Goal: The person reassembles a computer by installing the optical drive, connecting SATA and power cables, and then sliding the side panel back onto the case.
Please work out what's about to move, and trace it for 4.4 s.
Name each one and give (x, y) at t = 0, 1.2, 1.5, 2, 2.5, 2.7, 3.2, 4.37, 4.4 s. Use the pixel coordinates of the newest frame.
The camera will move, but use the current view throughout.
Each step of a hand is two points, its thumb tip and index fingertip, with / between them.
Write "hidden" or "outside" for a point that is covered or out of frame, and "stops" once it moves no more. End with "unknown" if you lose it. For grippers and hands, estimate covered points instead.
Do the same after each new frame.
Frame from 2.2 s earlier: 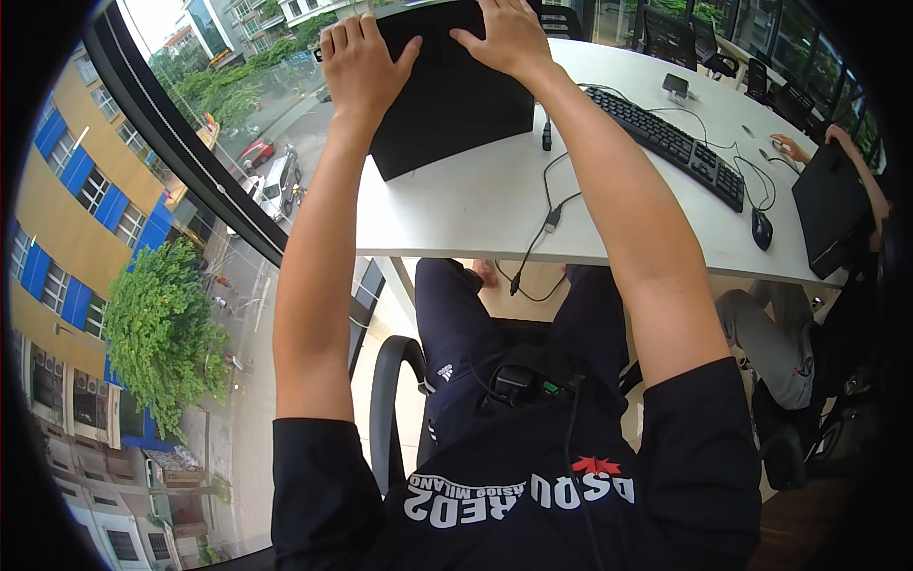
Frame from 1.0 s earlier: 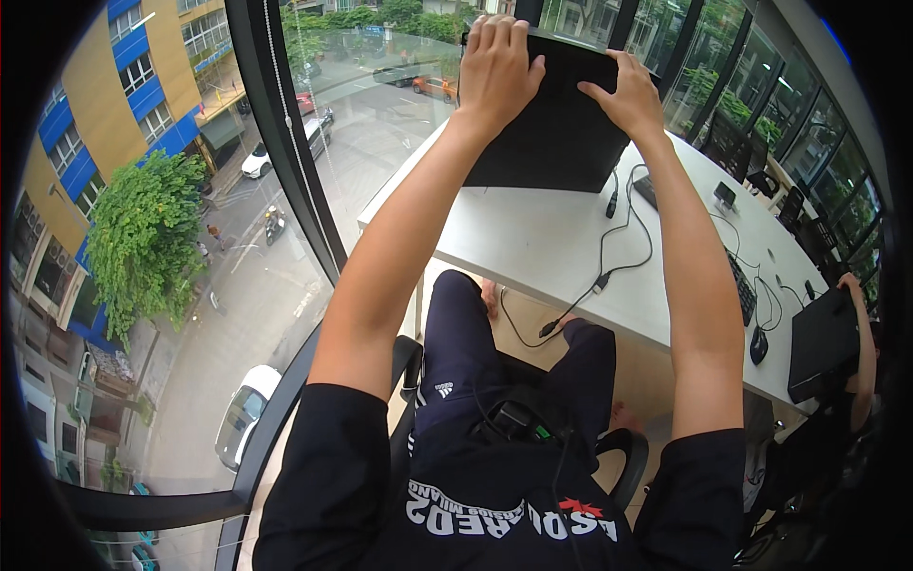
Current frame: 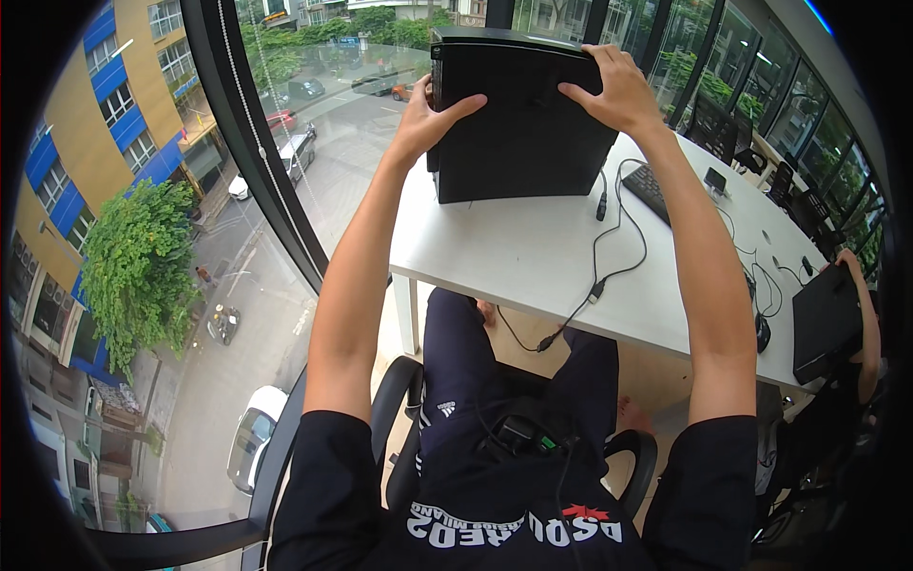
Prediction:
black desktop computer case: (519, 118) (523, 120) (519, 121) (524, 108) (525, 105) (521, 100) (514, 107) (523, 102) (524, 102)
left hand: (484, 104)/(435, 80) (478, 109)/(431, 81) (472, 109)/(433, 81) (444, 54)/(426, 64) (437, 43)/(392, 67) (428, 35)/(408, 49) (426, 29)/(391, 57) (445, 16)/(424, 27) (443, 15)/(422, 27)
right hand: (564, 85)/(588, 46) (586, 97)/(636, 59) (602, 104)/(621, 100) (611, 79)/(595, 78) (607, 77)/(590, 78) (601, 71)/(588, 72) (596, 61)/(581, 71) (602, 51)/(583, 59) (601, 51)/(582, 58)

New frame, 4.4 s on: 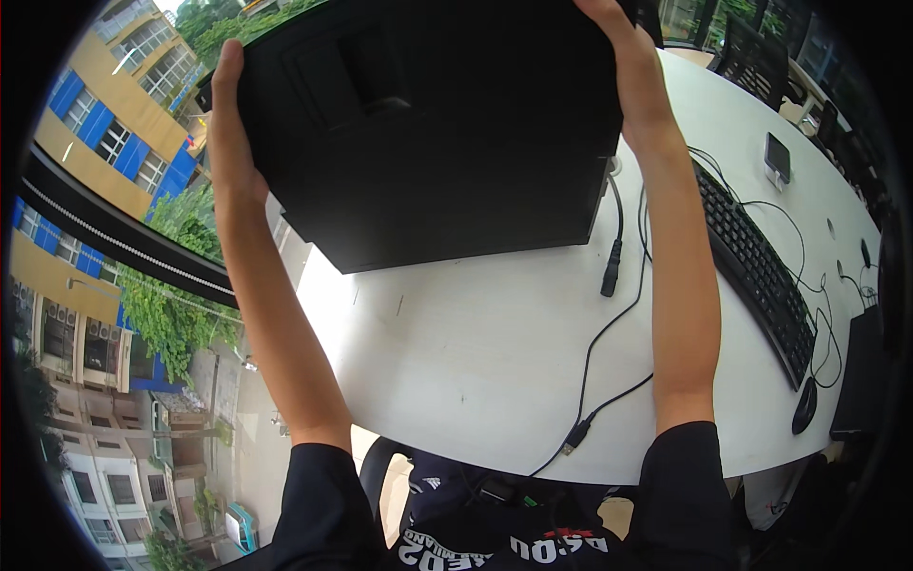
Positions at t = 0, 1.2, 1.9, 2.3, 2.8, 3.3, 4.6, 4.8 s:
black desktop computer case: (434, 124) (436, 114) (442, 111) (429, 113) (424, 111) (427, 127) (415, 140) (429, 123)
left hand: (225, 48)/(249, 51) (223, 52)/(256, 56) (215, 55)/(242, 55) (219, 47)/(249, 52) (216, 50)/(245, 53) (226, 43)/(260, 53) (217, 106)/(245, 106) (201, 104)/(238, 96)
right hand: outside outside outside (620, 131)/(597, 108) (633, 133)/(589, 125) (555, 176)/(561, 145) (690, 258)/(678, 147) (483, 547)/(489, 539)

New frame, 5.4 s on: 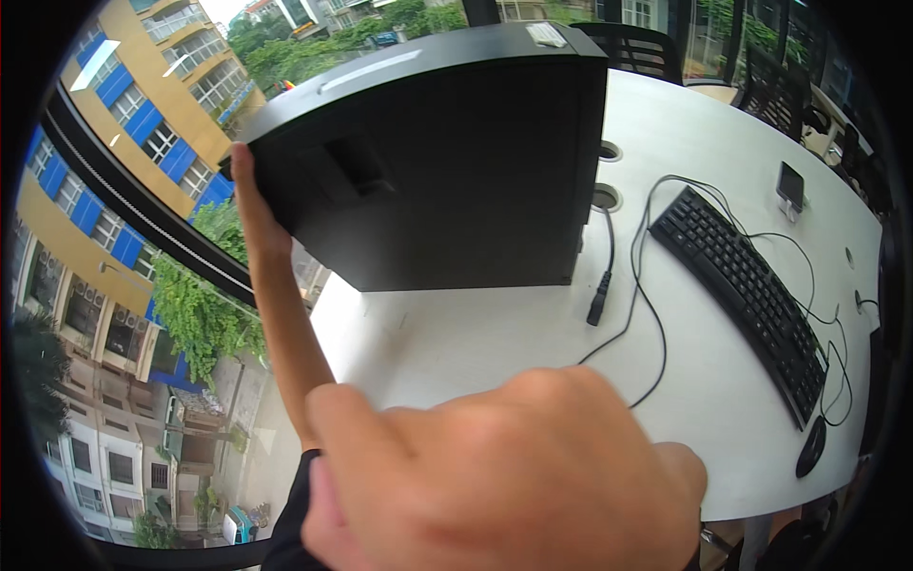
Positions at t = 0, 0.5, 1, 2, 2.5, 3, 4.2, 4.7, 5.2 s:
black desktop computer case: (435, 164) (457, 153) (452, 157) (454, 150) (448, 162) (467, 179) (412, 190) (401, 206) (453, 220)
left hand: (248, 127)/(287, 110) (251, 128)/(290, 115) (258, 128)/(294, 117) (255, 129)/(289, 119) (276, 146)/(282, 163) (294, 192)/(295, 215) (262, 145)/(325, 96) (262, 140)/(315, 93) (287, 128)/(348, 81)
right hand: (424, 486)/(460, 488) (451, 446)/(468, 372) (544, 177)/(607, 51) (468, 240)/(535, 88) (457, 197)/(553, 66) (536, 136)/(561, 58) (394, 292)/(492, 119) (433, 270)/(490, 86) (491, 250)/(519, 68)

